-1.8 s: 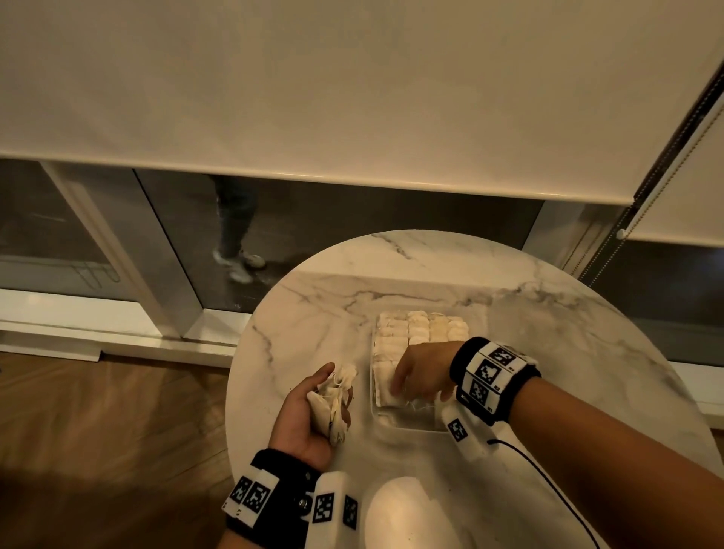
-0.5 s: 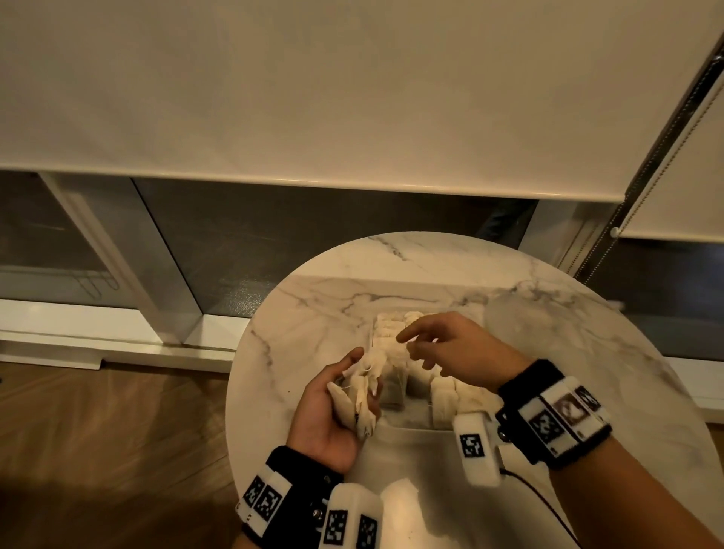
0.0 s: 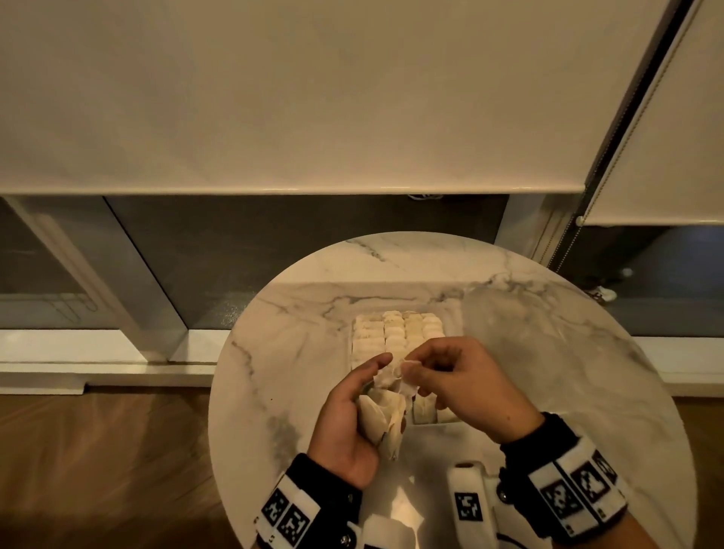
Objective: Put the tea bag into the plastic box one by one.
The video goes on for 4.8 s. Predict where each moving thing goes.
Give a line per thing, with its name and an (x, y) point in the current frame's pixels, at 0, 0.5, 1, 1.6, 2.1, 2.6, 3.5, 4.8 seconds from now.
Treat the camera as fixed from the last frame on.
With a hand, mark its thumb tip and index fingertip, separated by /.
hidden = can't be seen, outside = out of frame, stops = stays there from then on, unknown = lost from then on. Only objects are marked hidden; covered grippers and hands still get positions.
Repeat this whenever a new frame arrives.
bunch of tea bags: (382, 417) (382, 417) (376, 427) (304, 416) (306, 418) (312, 419) (338, 411) (344, 408)
white tea bag: (390, 372) (410, 359) (400, 362) (374, 401) (373, 386) (371, 401) hidden (371, 398)
left hand: (385, 362)/(401, 352) (392, 368)/(406, 371) (386, 383)/(390, 376) (308, 380)/(311, 369) (309, 382)/(311, 371) (316, 383)/(317, 371) (341, 371)/(349, 361) (341, 378)/(349, 368)
right hand: (402, 364)/(402, 370) (428, 334)/(422, 340) (401, 337)/(401, 338) (371, 392)/(366, 387) (377, 371)/(377, 368) (385, 380)/(373, 391) (341, 405)/(345, 390) (410, 361)/(411, 359)

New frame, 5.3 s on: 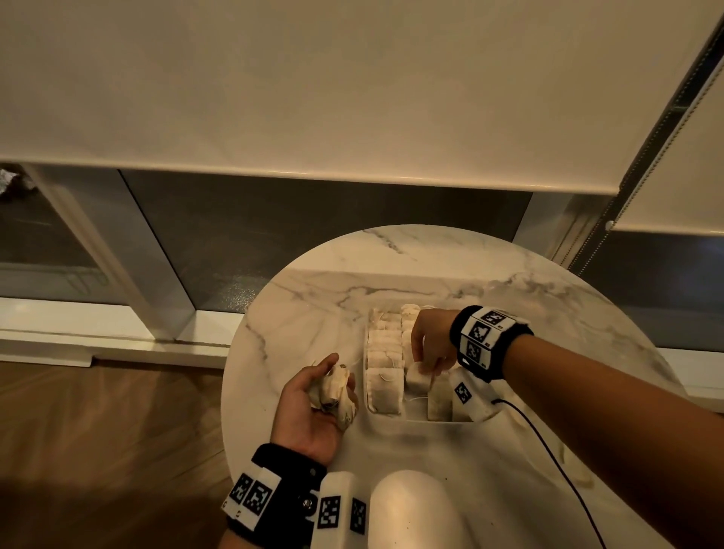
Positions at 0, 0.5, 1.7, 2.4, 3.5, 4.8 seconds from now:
bunch of tea bags: (337, 393) (335, 395) (397, 398) (371, 394) (347, 393) (361, 389)
white tea bag: hidden hidden (426, 397) (459, 364) (434, 401) (437, 399)
left hand: (335, 364)/(341, 354) (333, 366)/(339, 357) (412, 384)/(412, 356) (375, 387)/(372, 361) (350, 380)/(347, 357) (362, 375)/(364, 352)
right hand: (429, 371)/(423, 366) (414, 365)/(417, 354) (433, 399)/(436, 386) (469, 362)/(462, 338) (442, 394)/(429, 386) (452, 388)/(432, 389)

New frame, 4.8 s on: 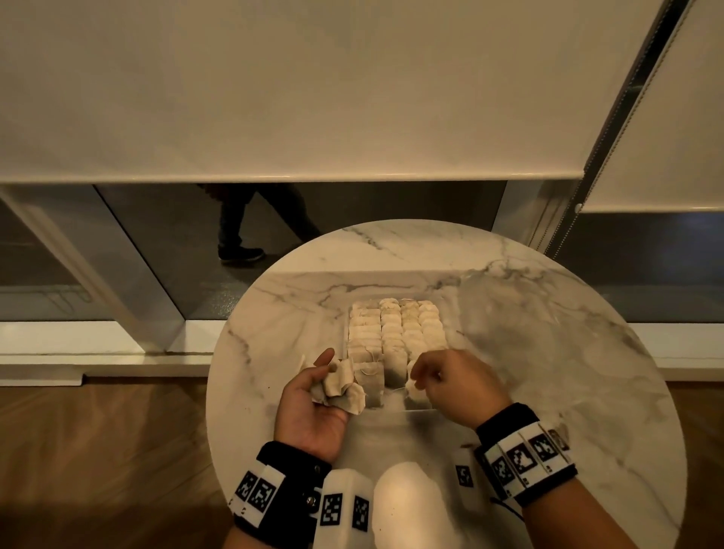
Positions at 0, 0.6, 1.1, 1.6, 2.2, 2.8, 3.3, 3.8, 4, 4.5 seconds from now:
bunch of tea bags: (338, 385) (354, 386) (355, 393) (354, 393) (343, 391) (322, 391) (317, 390) (319, 390) (325, 391) (328, 374)
white tea bag: hidden hidden (368, 380) (380, 373) (374, 365) (400, 340) (394, 375) stops
left hand: (337, 371)/(340, 348) (341, 363)/(355, 349) (364, 372)/(365, 351) (369, 377)/(360, 354) (356, 368)/(347, 349) (330, 364)/(323, 350) (322, 365)/(315, 350) (323, 364)/(316, 352) (321, 360)/(321, 354) (316, 353)/(333, 340)
right hand: (429, 377)/(410, 379) (395, 355)/(398, 373) (380, 377)/(388, 381) (379, 363)/(390, 354) (387, 341)/(389, 341) (403, 336)/(402, 337) (405, 362)/(392, 360) (406, 348)/(388, 356) (398, 354)/(380, 359) (360, 387)/(374, 384)

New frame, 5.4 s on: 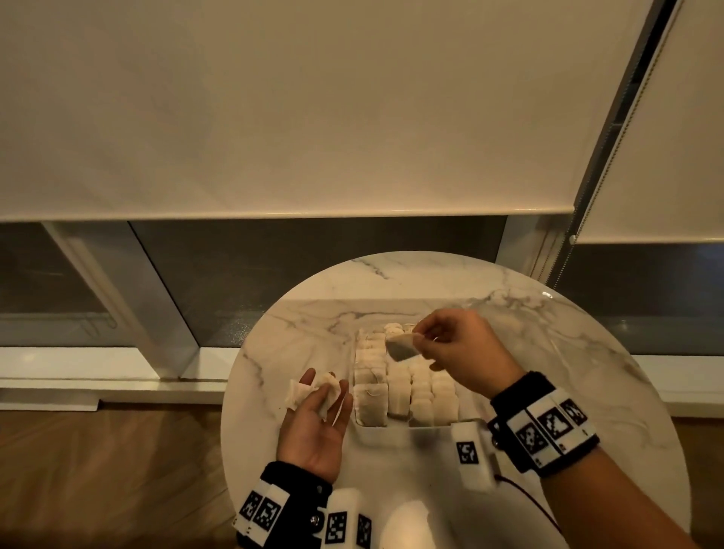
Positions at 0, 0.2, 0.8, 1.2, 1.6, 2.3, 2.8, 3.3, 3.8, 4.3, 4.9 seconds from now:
bunch of tea bags: (313, 393) (313, 392) (312, 397) (303, 399) (310, 397) (316, 397) (323, 394) (361, 389) (352, 395) (319, 395) (305, 396)
white tea bag: (403, 346) (398, 370) (403, 405) (396, 403) (397, 400) (397, 410) (395, 398) hidden hidden hidden hidden
white tea bag: hidden hidden hidden hidden hidden hidden hidden (388, 376) (403, 376) (402, 408) (394, 407)
left hand: (330, 388)/(321, 367) (328, 387)/(321, 372) (326, 392)/(320, 376) (315, 392)/(310, 377) (311, 385)/(316, 373) (315, 382)/(323, 370) (314, 379)/(333, 370) (356, 376)/(380, 365) (351, 378)/(376, 372) (317, 381)/(340, 374) (303, 383)/(324, 374)
right hand: (415, 338)/(414, 337) (406, 355)/(406, 355) (408, 386)/(401, 387) (400, 386)/(396, 380) (399, 386)/(395, 376) (405, 391)/(400, 405) (408, 362)/(394, 375) (383, 381)/(397, 386) (409, 369)/(417, 375) (401, 399)/(398, 396) (406, 396)/(398, 385)

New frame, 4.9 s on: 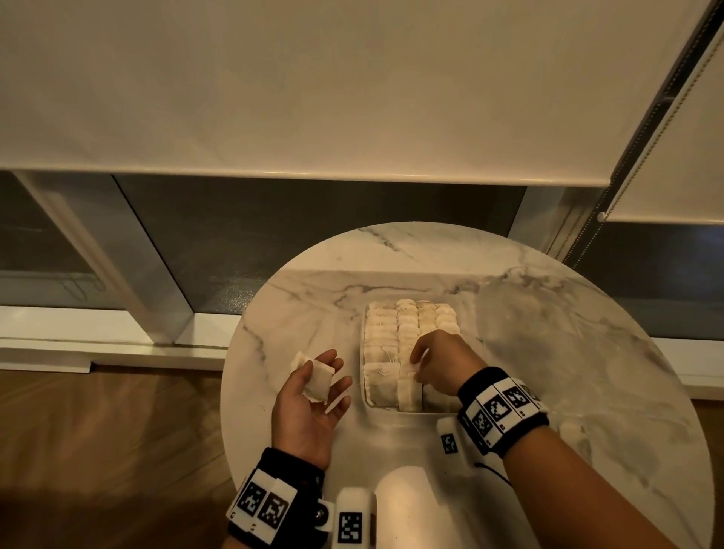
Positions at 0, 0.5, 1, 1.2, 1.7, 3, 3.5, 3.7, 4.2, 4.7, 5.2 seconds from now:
bunch of tea bags: (315, 377) (332, 373) (387, 362) (392, 383) hidden hidden hidden hidden hidden hidden hidden
clear plastic bag: (543, 342) (543, 342) (543, 342) (543, 342) (543, 342) (543, 342) (543, 342) (543, 342) (543, 342) (572, 361) (579, 354)
small bunch of tea bags: (575, 439) (575, 439) (575, 439) (575, 439) (575, 439) (575, 439) (575, 439) (575, 439) (575, 439) (576, 463) (562, 432)
left hand: (312, 364)/(335, 354) (334, 362)/(347, 351) (392, 361)/(383, 369) (395, 374)/(379, 379) (385, 368)/(394, 347) (418, 406)/(400, 422) (428, 403)/(413, 412) (466, 407)/(449, 408) (578, 452)/(575, 424) (530, 411)/(551, 382) (517, 402)/(541, 356)
right hand: (420, 378)/(412, 367) (414, 394)/(399, 398) (434, 387)/(412, 382) (438, 393)/(417, 388) (434, 390)/(416, 384) (426, 399)/(422, 405) (438, 396)/(419, 396) (511, 420)/(488, 417) (597, 453)/(575, 441) (574, 463)/(577, 446) (561, 418)/(573, 412)

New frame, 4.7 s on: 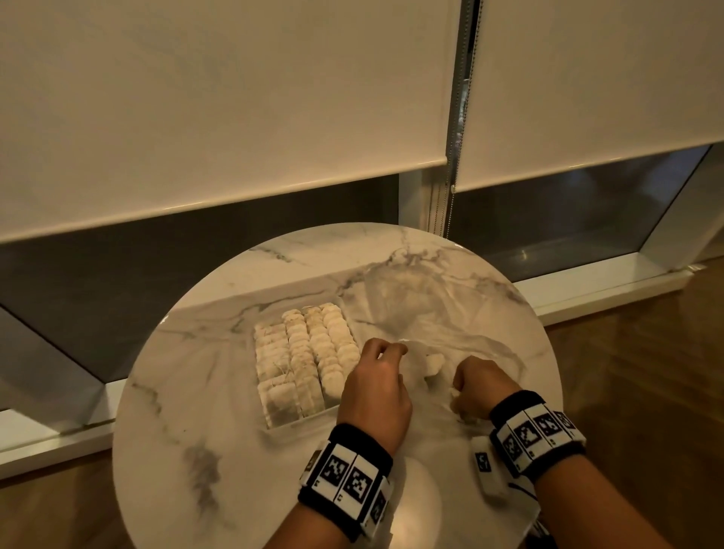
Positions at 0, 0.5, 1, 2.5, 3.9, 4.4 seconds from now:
clear plastic bag: (428, 320) (427, 314) (425, 315) (410, 306) (424, 312) (424, 312)
small bunch of tea bags: (460, 405) (440, 383) (425, 372) (399, 351) (333, 392) (309, 412)
left hand: (396, 376)/(409, 345) (379, 372)/(391, 325) (367, 374)/(382, 321) (348, 378)/(365, 322) (317, 364)/(353, 367) (315, 377)/(331, 379)
right hand: (458, 406)/(460, 390) (435, 372)/(446, 363) (421, 392)/(431, 386) (398, 358)/(399, 346) (318, 409)/(307, 371) (339, 385)/(335, 359)

